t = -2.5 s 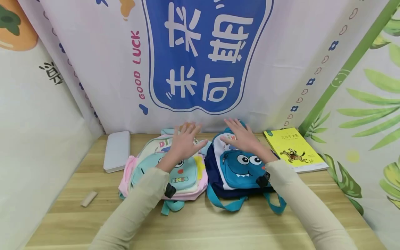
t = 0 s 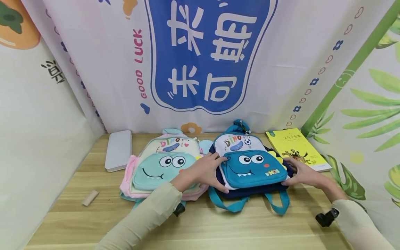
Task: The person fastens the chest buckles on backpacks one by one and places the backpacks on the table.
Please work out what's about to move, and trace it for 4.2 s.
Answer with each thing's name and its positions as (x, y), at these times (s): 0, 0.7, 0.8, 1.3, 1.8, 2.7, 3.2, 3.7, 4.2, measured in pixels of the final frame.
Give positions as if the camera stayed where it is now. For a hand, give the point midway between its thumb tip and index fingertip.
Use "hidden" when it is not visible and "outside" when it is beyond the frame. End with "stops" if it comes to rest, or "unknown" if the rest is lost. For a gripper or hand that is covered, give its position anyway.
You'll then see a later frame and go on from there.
navy and teal dinosaur backpack: (249, 162) (253, 161) (254, 160) (256, 156) (259, 152) (246, 150) (234, 150) (229, 152) (228, 152)
left hand: (223, 173) (224, 173) (225, 173) (226, 173) (232, 172) (224, 158) (217, 119) (217, 122) (212, 124)
right hand: (276, 170) (280, 159) (281, 156) (281, 141) (272, 129) (237, 121) (220, 123) (216, 124) (225, 131)

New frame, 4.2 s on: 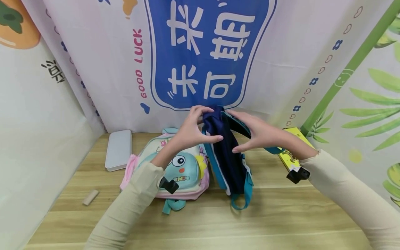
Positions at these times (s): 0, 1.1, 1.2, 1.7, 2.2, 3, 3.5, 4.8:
navy and teal dinosaur backpack: (227, 151) (223, 152) (223, 152) (221, 153) (223, 156) (233, 157) (242, 158) (246, 157)
left hand: (212, 124) (202, 128) (201, 129) (198, 133) (195, 139) (203, 151) (212, 155) (216, 165)
right hand: (225, 130) (251, 146) (250, 149) (239, 164) (236, 172) (249, 174) (258, 173) (263, 169)

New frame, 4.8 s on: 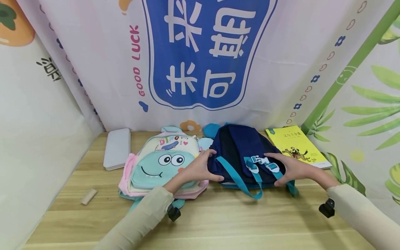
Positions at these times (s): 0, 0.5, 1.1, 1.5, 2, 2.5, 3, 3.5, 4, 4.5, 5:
left hand: (215, 164) (214, 166) (215, 168) (221, 160) (244, 150) (250, 155) (248, 160) (248, 162) (247, 162) (245, 162) (239, 160)

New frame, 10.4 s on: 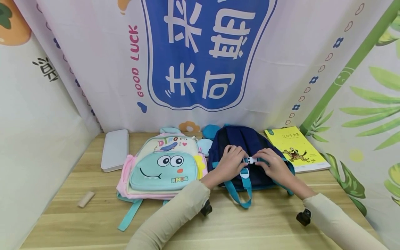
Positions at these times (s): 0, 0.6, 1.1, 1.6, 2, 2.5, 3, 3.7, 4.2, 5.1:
left hand: (242, 161) (242, 161) (243, 160) (243, 160) (243, 159) (243, 160) (243, 160) (243, 162) (243, 162) (229, 154)
right hand: (249, 161) (248, 161) (248, 160) (249, 160) (249, 160) (248, 160) (247, 161) (247, 163) (246, 163) (239, 157)

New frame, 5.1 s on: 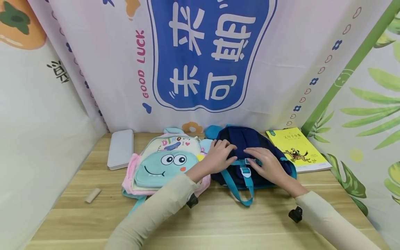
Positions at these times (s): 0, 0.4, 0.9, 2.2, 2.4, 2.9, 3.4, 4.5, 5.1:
pink and mint dinosaur backpack: (168, 165) (168, 165) (168, 165) (168, 165) (168, 164) (168, 164) (167, 164) (168, 160) (174, 157)
left hand: (231, 153) (207, 147) (182, 148) (144, 166) (142, 168) (143, 170) (144, 171) (145, 171) (154, 170)
right hand: (240, 156) (227, 150) (202, 149) (196, 174) (196, 175) (196, 175) (194, 170) (186, 148) (183, 136)

